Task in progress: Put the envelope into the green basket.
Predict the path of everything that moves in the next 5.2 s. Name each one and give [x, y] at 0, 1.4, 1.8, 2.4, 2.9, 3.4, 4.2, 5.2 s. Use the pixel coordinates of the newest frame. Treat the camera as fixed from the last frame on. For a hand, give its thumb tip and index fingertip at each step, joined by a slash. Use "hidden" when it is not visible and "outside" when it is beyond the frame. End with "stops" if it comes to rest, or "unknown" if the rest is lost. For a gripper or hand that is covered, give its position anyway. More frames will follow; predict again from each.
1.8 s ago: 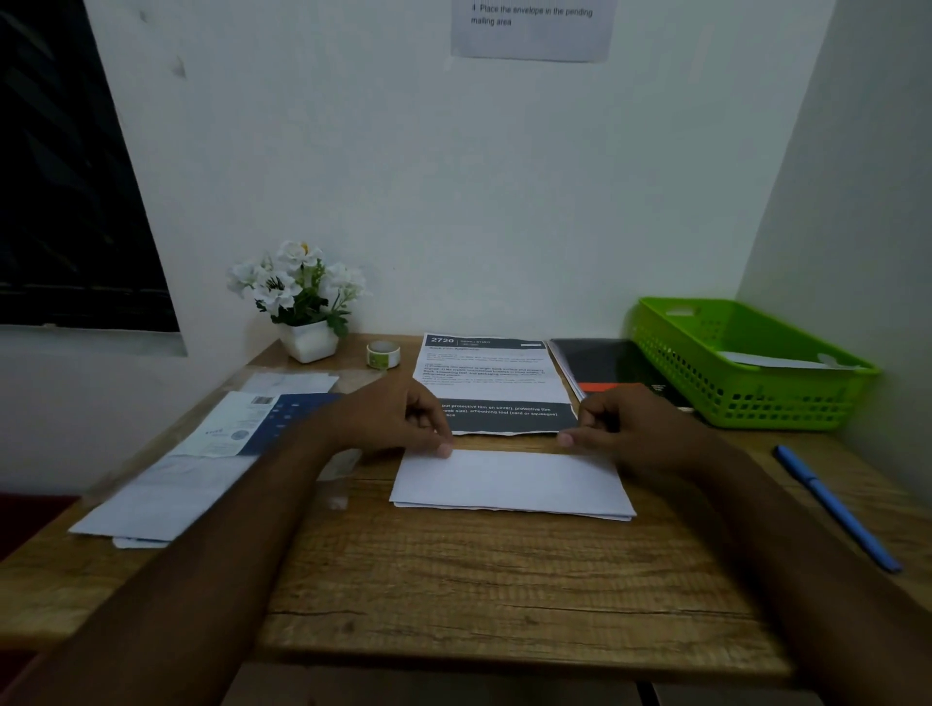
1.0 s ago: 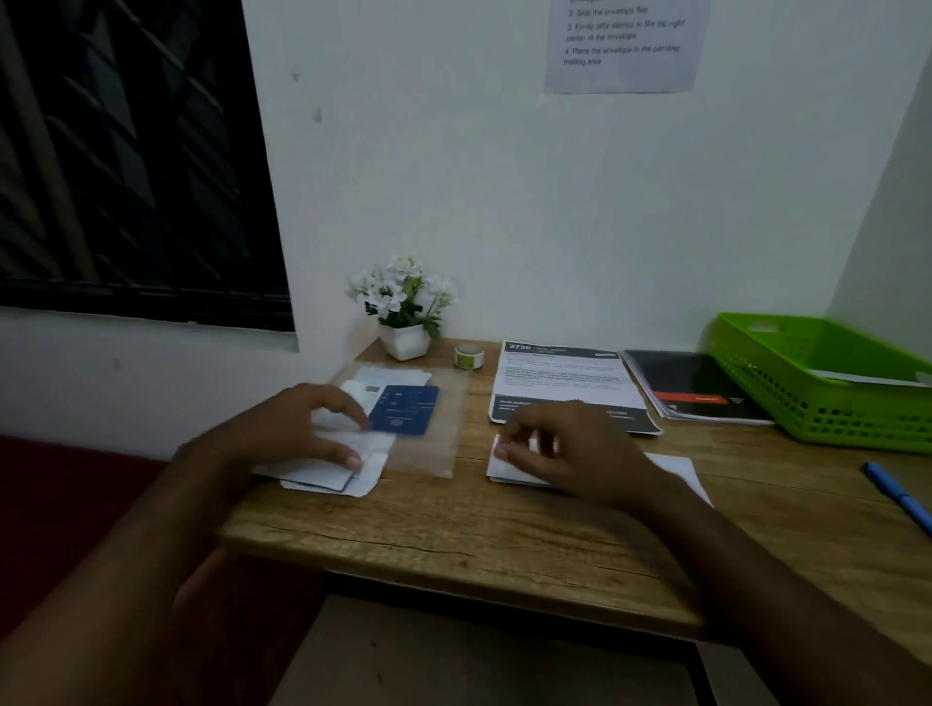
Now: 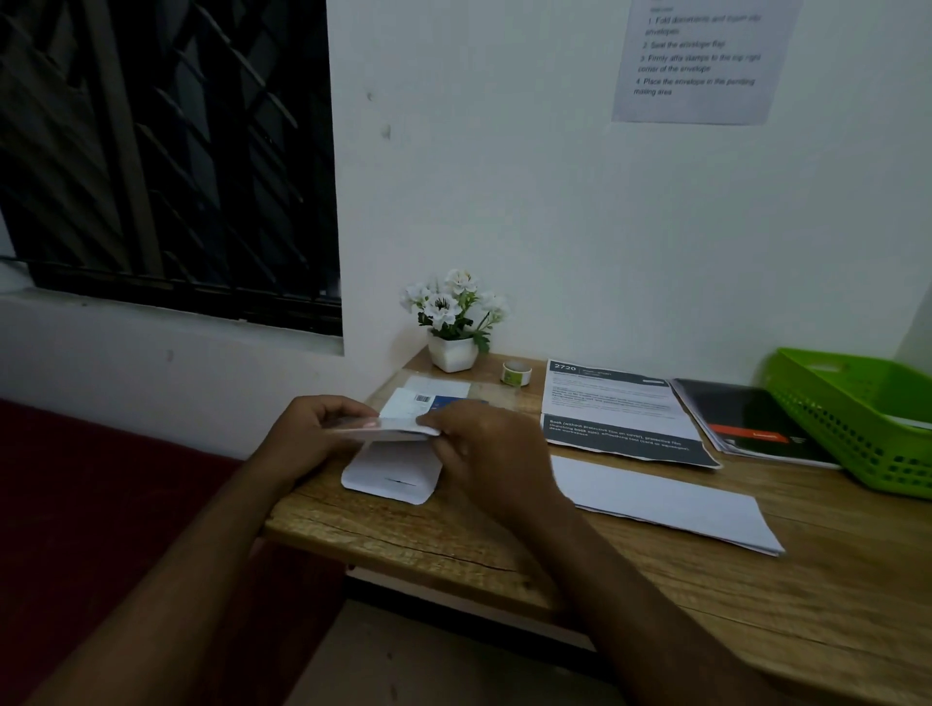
white envelope: [382, 429] [571, 435] [571, 420] [557, 416] [583, 417] [587, 413] [584, 401] [567, 383]
folded white document: [655, 502] [655, 502] [655, 502] [655, 502] [655, 502] [655, 502] [655, 502] [775, 412]
left hand: [371, 429]/[375, 417] [488, 390]/[494, 372] [656, 476]/[645, 375] [638, 464]/[627, 366] [654, 468]/[667, 381] [637, 455]/[637, 370] [637, 454]/[648, 368] [615, 426]/[603, 335]
right hand: [442, 427]/[427, 411] [689, 417]/[670, 431] [680, 403]/[666, 404] [678, 426]/[658, 412] [673, 416]/[664, 419] [676, 426]/[666, 403] [688, 426]/[683, 404] [817, 409]/[833, 407]

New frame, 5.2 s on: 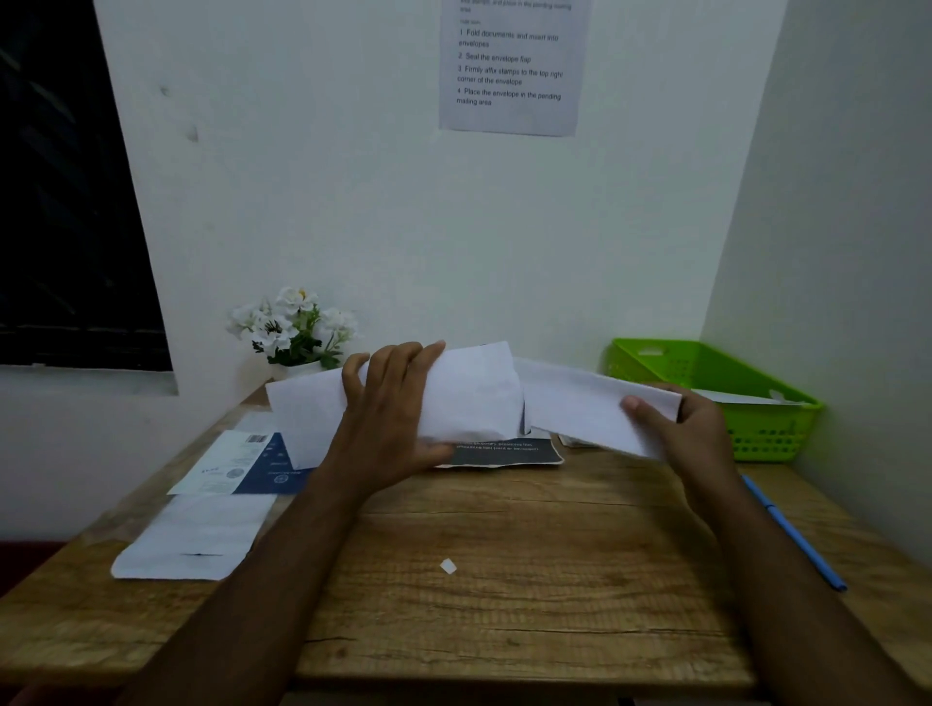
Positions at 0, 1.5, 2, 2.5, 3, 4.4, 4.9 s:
white envelope: [396, 405] [430, 435] [430, 435] [465, 447] [415, 422] [355, 409] [361, 413]
folded white document: [590, 408] [536, 509] [536, 509] [536, 509] [536, 509] [570, 429] [574, 453]
left hand: [452, 442]/[432, 348] [494, 478]/[473, 375] [496, 477]/[474, 374] [520, 504]/[523, 401] [464, 460]/[459, 368] [411, 441]/[400, 353] [414, 458]/[414, 361]
right hand: [629, 398]/[641, 394] [552, 444]/[534, 426] [548, 451]/[532, 424] [583, 491]/[560, 475] [552, 472]/[569, 455] [597, 425]/[596, 424] [593, 439]/[590, 435]

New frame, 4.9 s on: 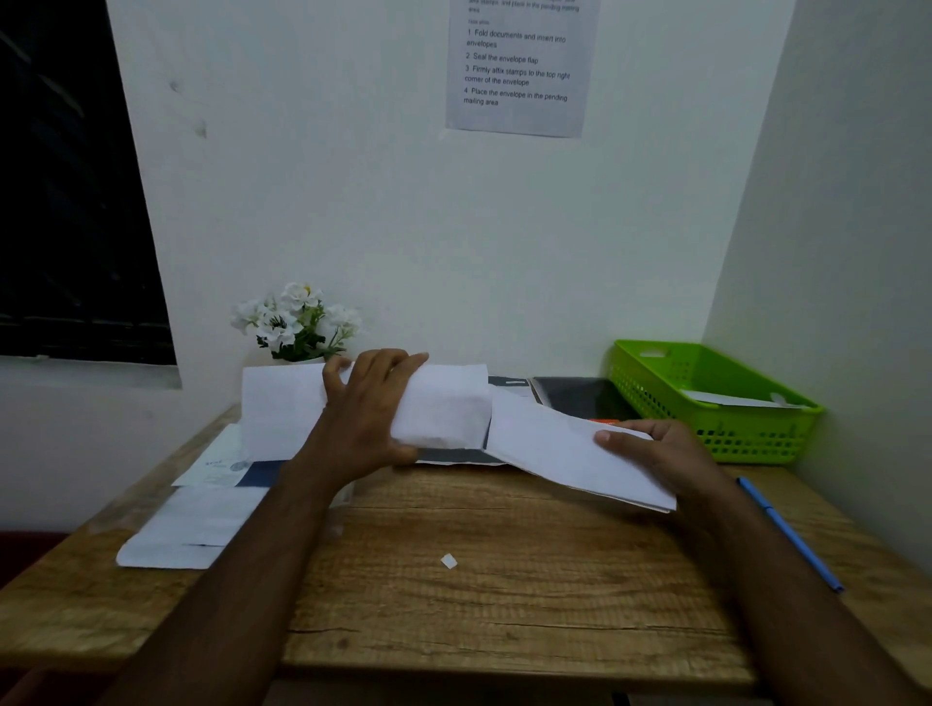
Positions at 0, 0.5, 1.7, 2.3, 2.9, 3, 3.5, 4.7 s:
white envelope: [364, 409] [418, 438] [436, 447] [373, 370] [446, 391] [459, 403] [493, 484] [492, 509]
left hand: [416, 454]/[418, 358] [472, 496]/[487, 401] [511, 494]/[514, 396] [366, 354]/[381, 315] [360, 360]/[328, 339] [363, 367]/[341, 351] [387, 451]/[367, 417] [445, 482]/[448, 457]
right hand: [594, 439]/[591, 435] [574, 445]/[573, 435] [548, 442]/[555, 448] [514, 438]/[502, 437] [557, 425]/[551, 416] [566, 427]/[559, 418] [612, 493]/[603, 453] [549, 465]/[541, 440]

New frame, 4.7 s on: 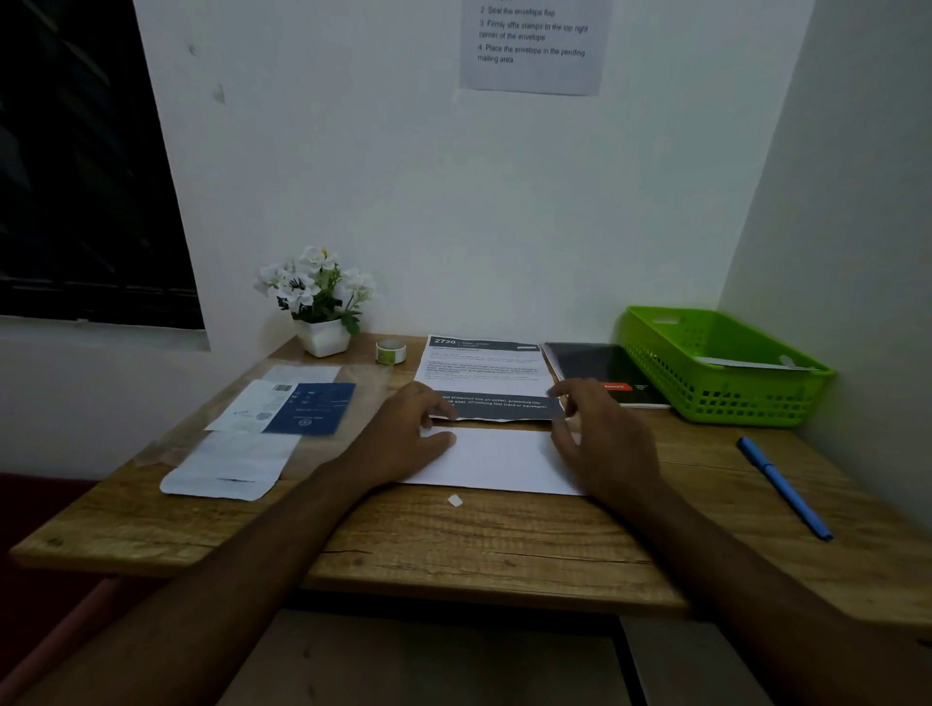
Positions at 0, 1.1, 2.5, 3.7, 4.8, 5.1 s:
small sticker roll: [390, 351] [384, 349] [455, 376] [457, 380] [460, 371] [462, 372]
left hand: [454, 432]/[457, 410] [383, 377]/[390, 373] [467, 396]/[452, 360] [460, 406]/[455, 357] [471, 389]/[470, 351] [468, 391]/[467, 355]
right hand: [553, 418]/[546, 395] [402, 357]/[393, 344] [468, 374]/[467, 367] [477, 372]/[474, 383] [480, 369]/[481, 371] [486, 367]/[485, 369]

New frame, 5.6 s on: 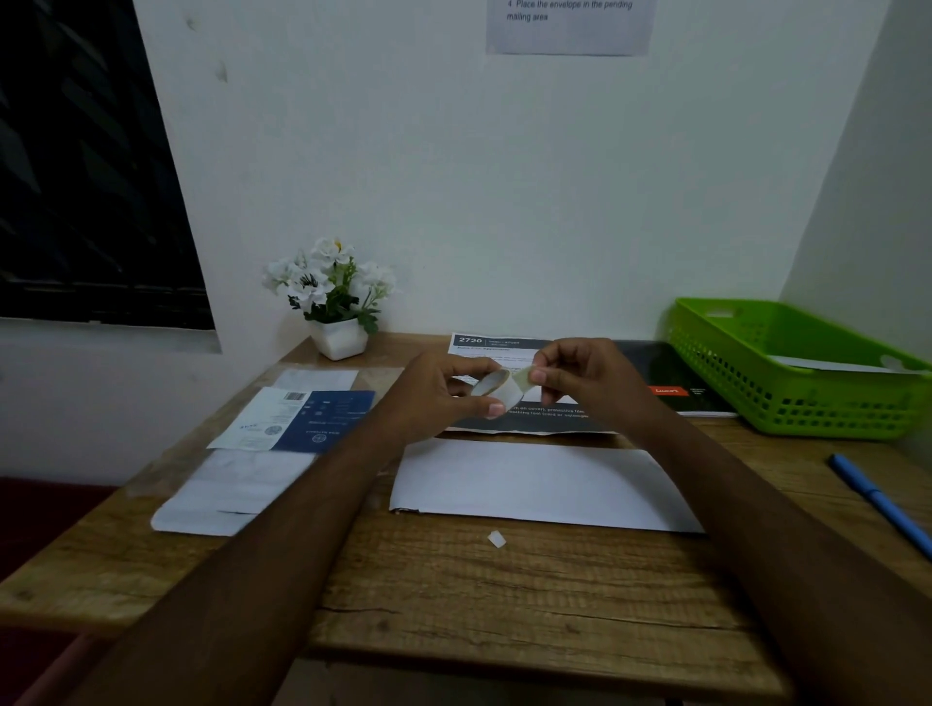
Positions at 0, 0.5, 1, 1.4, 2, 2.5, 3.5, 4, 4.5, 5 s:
small sticker roll: [497, 390] [495, 391] [466, 400] [441, 374] [430, 341] [423, 359] stops
small green sticker: [524, 377] [524, 375] [609, 313] [567, 355] [564, 379] [568, 377] [559, 362] [553, 361] [561, 356] [586, 363]
left hand: [498, 411]/[502, 373] [497, 411]/[505, 365] [464, 415]/[470, 363] [451, 392]/[442, 345] [438, 356]/[424, 318] [434, 367]/[422, 360] [548, 348]/[549, 352] [538, 342]/[548, 350] [541, 347]/[550, 355] [581, 385]/[569, 360]
right hand: [533, 375]/[531, 376] [535, 369]/[532, 370] [609, 332]/[610, 336] [575, 367]/[576, 362] [564, 382]/[568, 368] [563, 376]/[567, 376] [562, 372]/[563, 361] [564, 377]/[562, 355] [569, 360]/[571, 337] [590, 354]/[587, 351]

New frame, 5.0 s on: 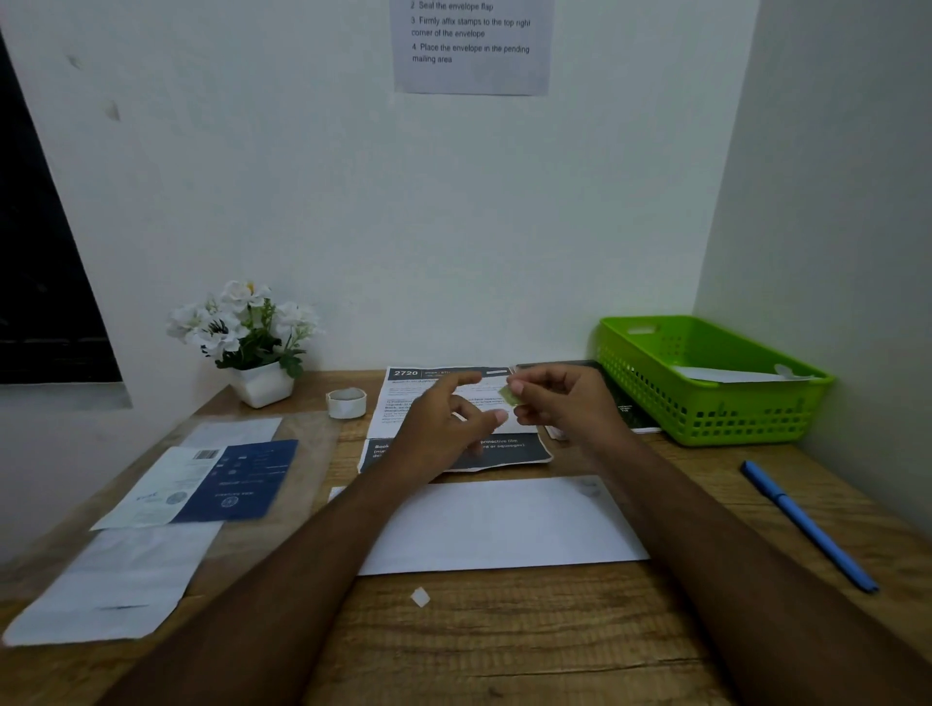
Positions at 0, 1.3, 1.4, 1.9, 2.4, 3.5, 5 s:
small green sticker: [510, 395] [597, 481] [594, 480] [586, 474] [588, 472] [585, 469] [581, 475]
left hand: [506, 417]/[494, 392] [573, 462]/[582, 456] [571, 459]/[581, 455] [577, 455]/[586, 453] [564, 456]/[587, 460] [551, 462]/[588, 456] [584, 454]/[583, 460]
right hand: [513, 385]/[509, 382] [598, 476]/[596, 459] [597, 473]/[598, 464] [587, 467]/[596, 464] [585, 462]/[595, 465] [583, 456]/[588, 460] [574, 491]/[590, 461]

